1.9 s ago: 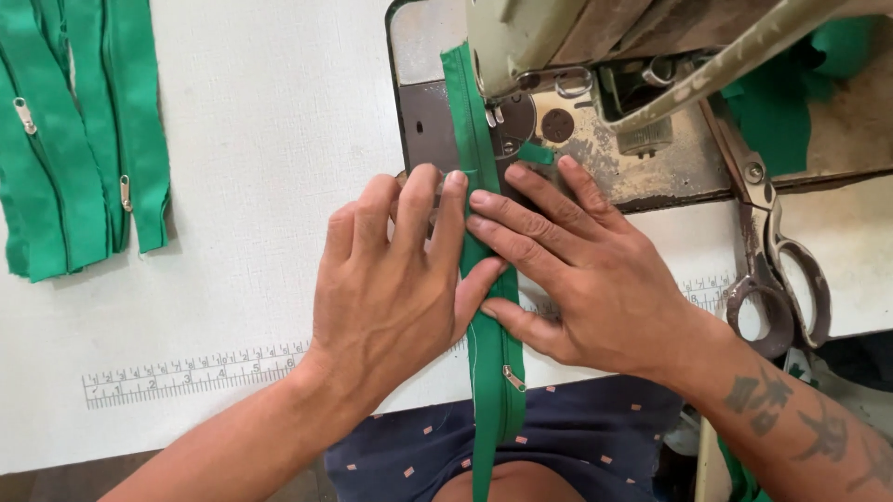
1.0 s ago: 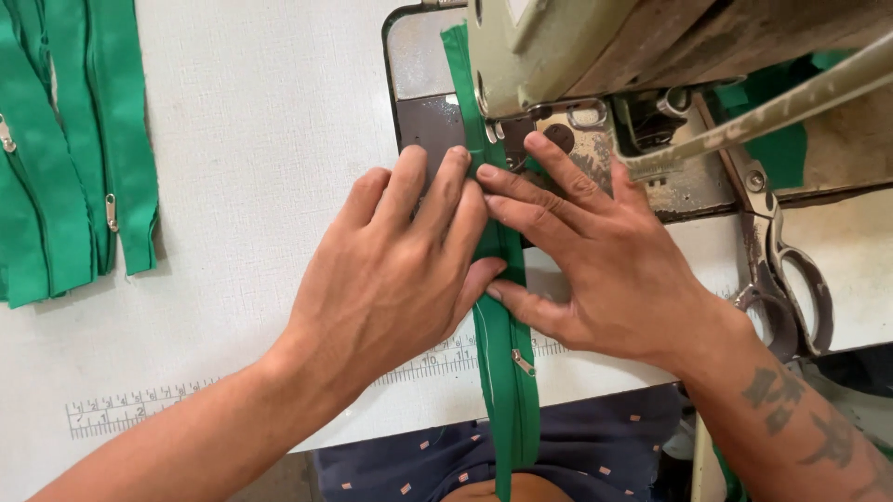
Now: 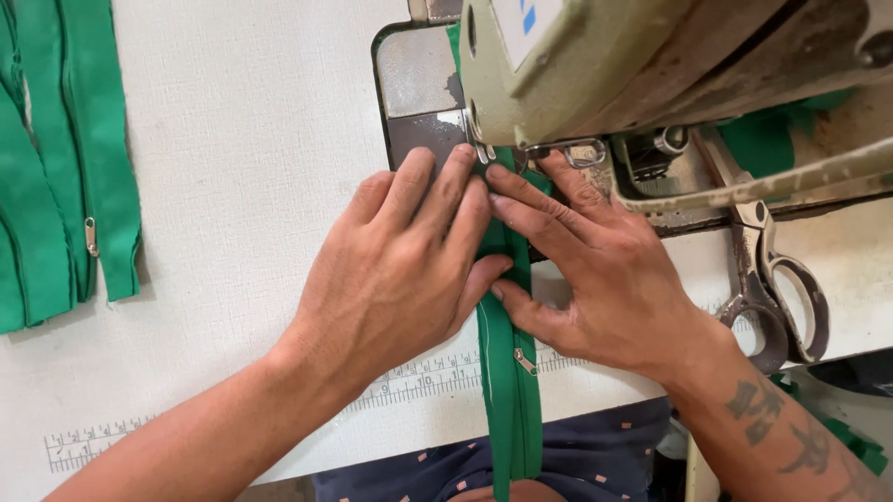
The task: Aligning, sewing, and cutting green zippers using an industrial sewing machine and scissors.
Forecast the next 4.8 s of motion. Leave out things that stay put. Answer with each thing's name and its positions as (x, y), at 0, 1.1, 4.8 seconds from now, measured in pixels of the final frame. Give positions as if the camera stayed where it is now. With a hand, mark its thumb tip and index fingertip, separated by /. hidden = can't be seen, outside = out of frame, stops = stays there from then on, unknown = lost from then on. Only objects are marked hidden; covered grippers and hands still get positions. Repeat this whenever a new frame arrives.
green zipper with fabric edging: (502, 251) (501, 273) (500, 276)
left hand: (507, 257)/(474, 176) (507, 262)/(478, 176) (504, 264)/(497, 184)
right hand: (502, 278)/(489, 196) (494, 285)/(485, 199) (616, 131)/(581, 128)

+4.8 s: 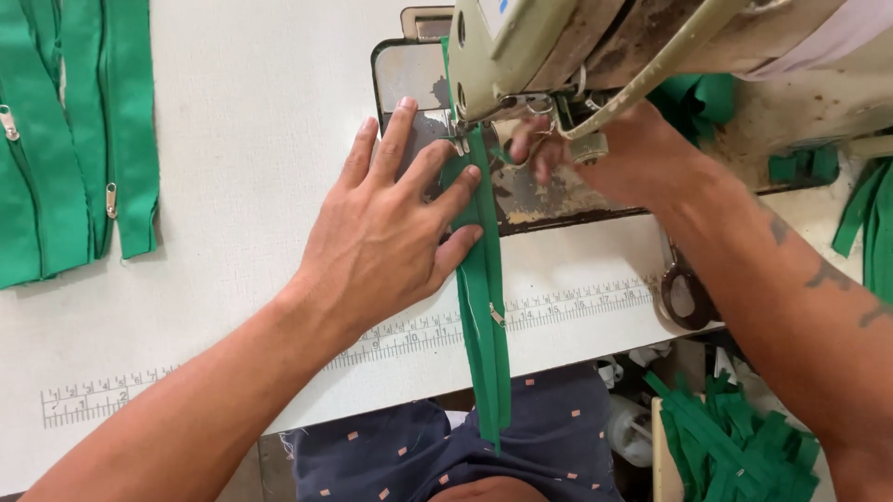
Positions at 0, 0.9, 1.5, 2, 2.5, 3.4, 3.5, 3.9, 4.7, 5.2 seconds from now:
green zipper with fabric edging: (479, 244) (474, 273) (473, 271) (475, 272) (471, 272) (480, 269) (480, 269) (478, 264) (467, 193) (475, 208)
left hand: (482, 234)/(475, 168) (456, 275)/(465, 246) (457, 276)/(464, 240) (463, 283)/(468, 241) (465, 285)/(464, 237) (483, 295)/(459, 230) (483, 295)/(464, 229) (482, 294)/(463, 228) (476, 236)/(460, 199) (469, 285)/(470, 249)
right hand: (568, 136)/(542, 135) (505, 425)/(494, 424) (493, 429)/(487, 463) (490, 423)/(490, 464) (474, 431)/(491, 473) (478, 332)/(474, 248) (473, 332)/(472, 252) (474, 331)/(471, 256) (475, 260)/(463, 190) (521, 357)/(552, 311)

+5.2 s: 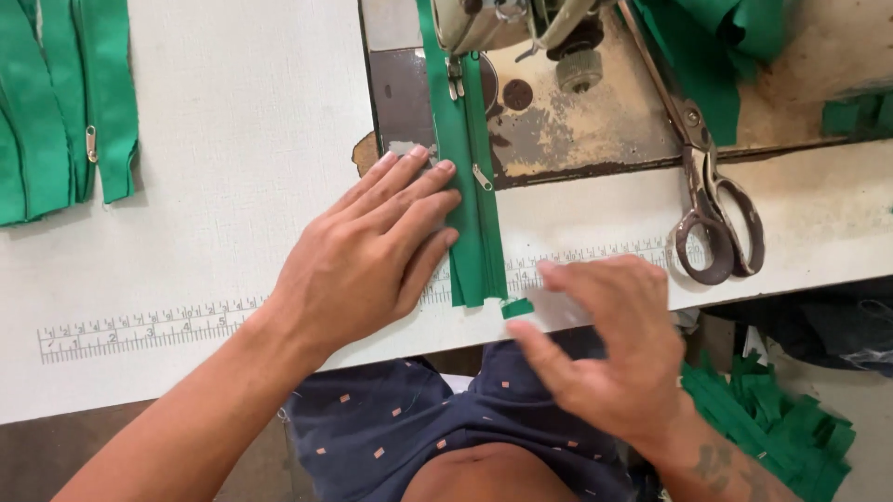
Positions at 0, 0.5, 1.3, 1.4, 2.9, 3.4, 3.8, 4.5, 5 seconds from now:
green zipper with fabric edging: (465, 153) (463, 153) (461, 159) (462, 159) (457, 133) (445, 72) (437, 64) (444, 86) (432, 59)
left hand: (456, 238)/(460, 199) (459, 245)/(459, 203) (469, 264)/(460, 208) (471, 265)/(460, 208) (475, 268)/(457, 197) (457, 203)/(452, 125) (455, 184)/(449, 125) (441, 201)/(444, 176) (441, 228)/(452, 163)
right hand: (511, 317)/(545, 269) (477, 292)/(481, 301) (475, 294)/(471, 298) (475, 296)/(470, 298) (473, 262)/(465, 209) (473, 199)/(460, 152) (473, 192)/(455, 138) (469, 238)/(461, 198) (462, 233)/(460, 179)

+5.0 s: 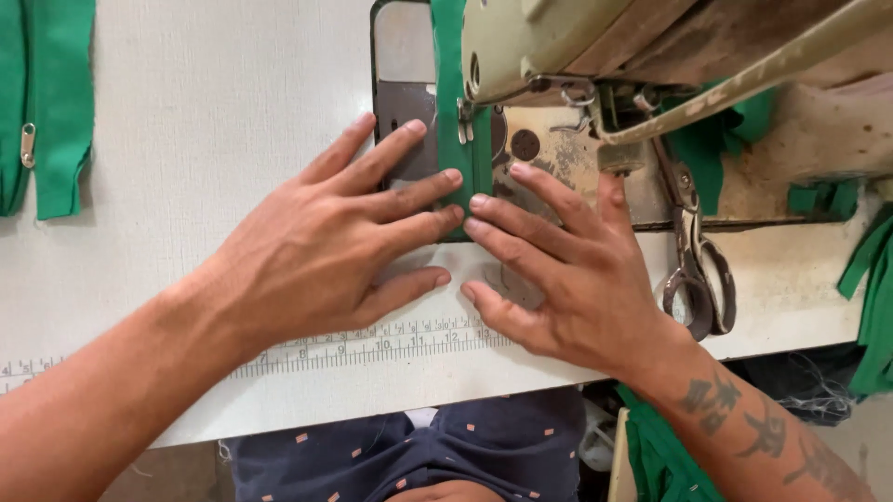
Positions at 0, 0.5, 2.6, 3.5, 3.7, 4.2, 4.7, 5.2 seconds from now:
green zipper with fabric edging: (455, 105) (452, 65) outside (264, 353) (322, 346) (326, 342) (327, 339) (393, 305)
large metal scissors: (687, 216) (687, 216) (687, 216) (617, 415) (556, 451) (544, 417) (568, 405) (696, 223)
left hand: (449, 283)/(463, 213) (441, 191)/(460, 146) outside (449, 385)/(411, 296) (457, 402)/(403, 303) (465, 412)/(408, 305) (467, 409)/(410, 304) (463, 389)/(455, 342)
right hand: (463, 284)/(469, 229) (466, 249)/(473, 163) unknown

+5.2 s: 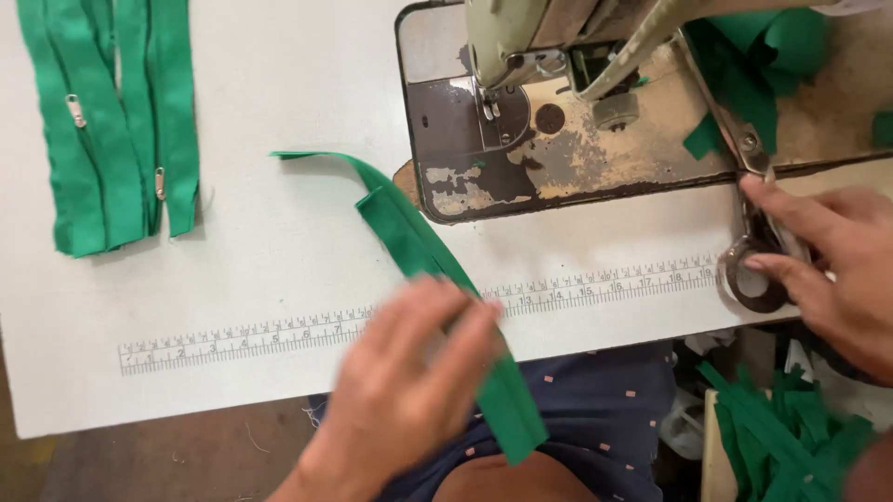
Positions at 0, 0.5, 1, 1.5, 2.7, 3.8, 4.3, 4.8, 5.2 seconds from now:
green zipper with fabric edging: (440, 279) (443, 280) (469, 247) stops
large metal scissors: (754, 174) (775, 170) stops
green fabric strip: hidden hidden hidden hidden hidden hidden (739, 11) (760, 340) (594, 379)
left hand: (502, 345)/(491, 303) (481, 335)/(427, 193) (453, 273)/(408, 149) (430, 237)/(399, 164) (421, 231)/(376, 153) (394, 219)/(356, 160) (400, 227)/(366, 172) outside (584, 379)/(548, 326)
right hand: (749, 248)/(751, 172) (499, 166)/(506, 164) (754, 95)/(799, 54) outside (679, 56)/(688, 36) unknown

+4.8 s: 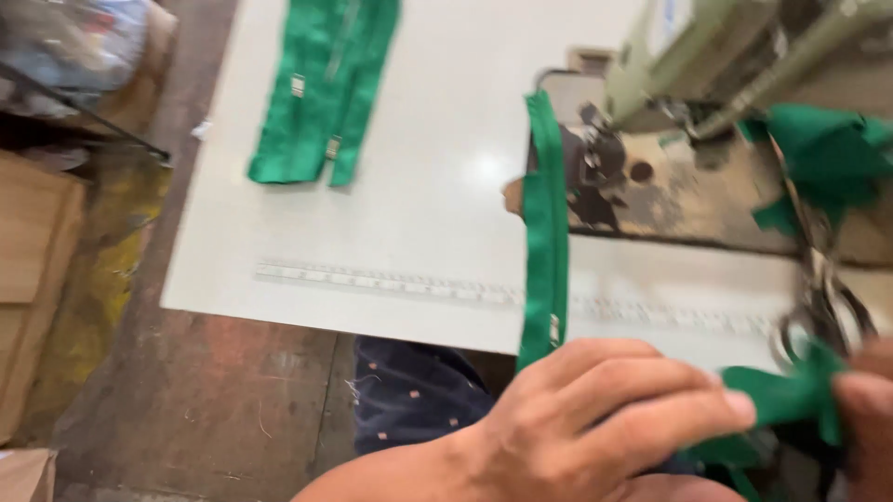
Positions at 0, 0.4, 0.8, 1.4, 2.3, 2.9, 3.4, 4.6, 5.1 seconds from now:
green zipper with fabric edging: (547, 251) (547, 251) (547, 251) (547, 251) (547, 251) (547, 251) (553, 272) stops
green fabric strip: (788, 397) (636, 375) (629, 376) (643, 373) (640, 366) (590, 347) (599, 336) (585, 296) (592, 290)
left hand: (726, 484)/(741, 401) (629, 370)/(607, 317) (622, 388)/(604, 350) (643, 384)/(642, 363) (652, 346)/(646, 349) (589, 288)/(579, 304) (565, 219)/(573, 214) (587, 195)/(585, 193) (582, 249)/(577, 200)
right hand: (860, 404)/(843, 394) (670, 386)/(652, 325) (653, 359)/(645, 344) (654, 386)/(664, 376) (621, 395)/(620, 338) (583, 420)/(580, 392) (565, 292)/(583, 277) (583, 297)/(572, 278) (612, 260)/(604, 229)

